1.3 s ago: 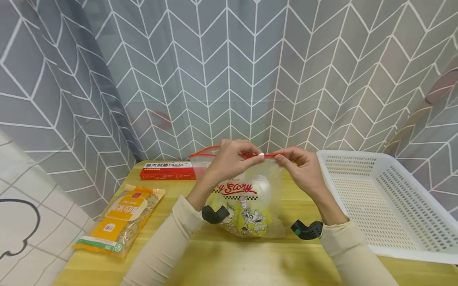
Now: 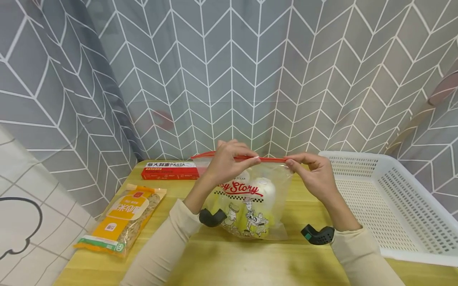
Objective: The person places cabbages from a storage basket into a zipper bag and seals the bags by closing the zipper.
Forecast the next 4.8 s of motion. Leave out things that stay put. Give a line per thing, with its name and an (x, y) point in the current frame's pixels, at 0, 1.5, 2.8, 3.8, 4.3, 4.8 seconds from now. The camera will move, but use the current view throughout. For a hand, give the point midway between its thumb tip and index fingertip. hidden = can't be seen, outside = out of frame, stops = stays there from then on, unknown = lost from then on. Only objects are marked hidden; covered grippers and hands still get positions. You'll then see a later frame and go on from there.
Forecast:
left hand: (259, 160) (234, 159) (216, 157) (207, 157) (209, 155) (210, 168)
right hand: (286, 162) (290, 161) (295, 159) (297, 159) (291, 155) (277, 171)

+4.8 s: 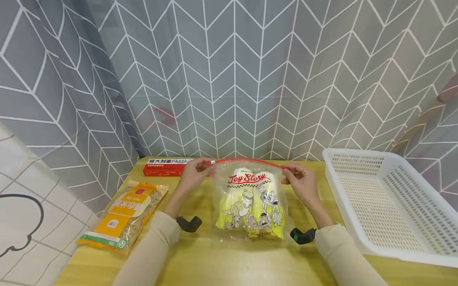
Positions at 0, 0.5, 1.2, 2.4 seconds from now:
Toy Story zipper bag with cabbages: (250, 202) (244, 225) (242, 236) (241, 234)
left hand: (213, 165) (208, 186) (206, 193) (205, 186)
right hand: (281, 169) (277, 190) (276, 202) (277, 188)

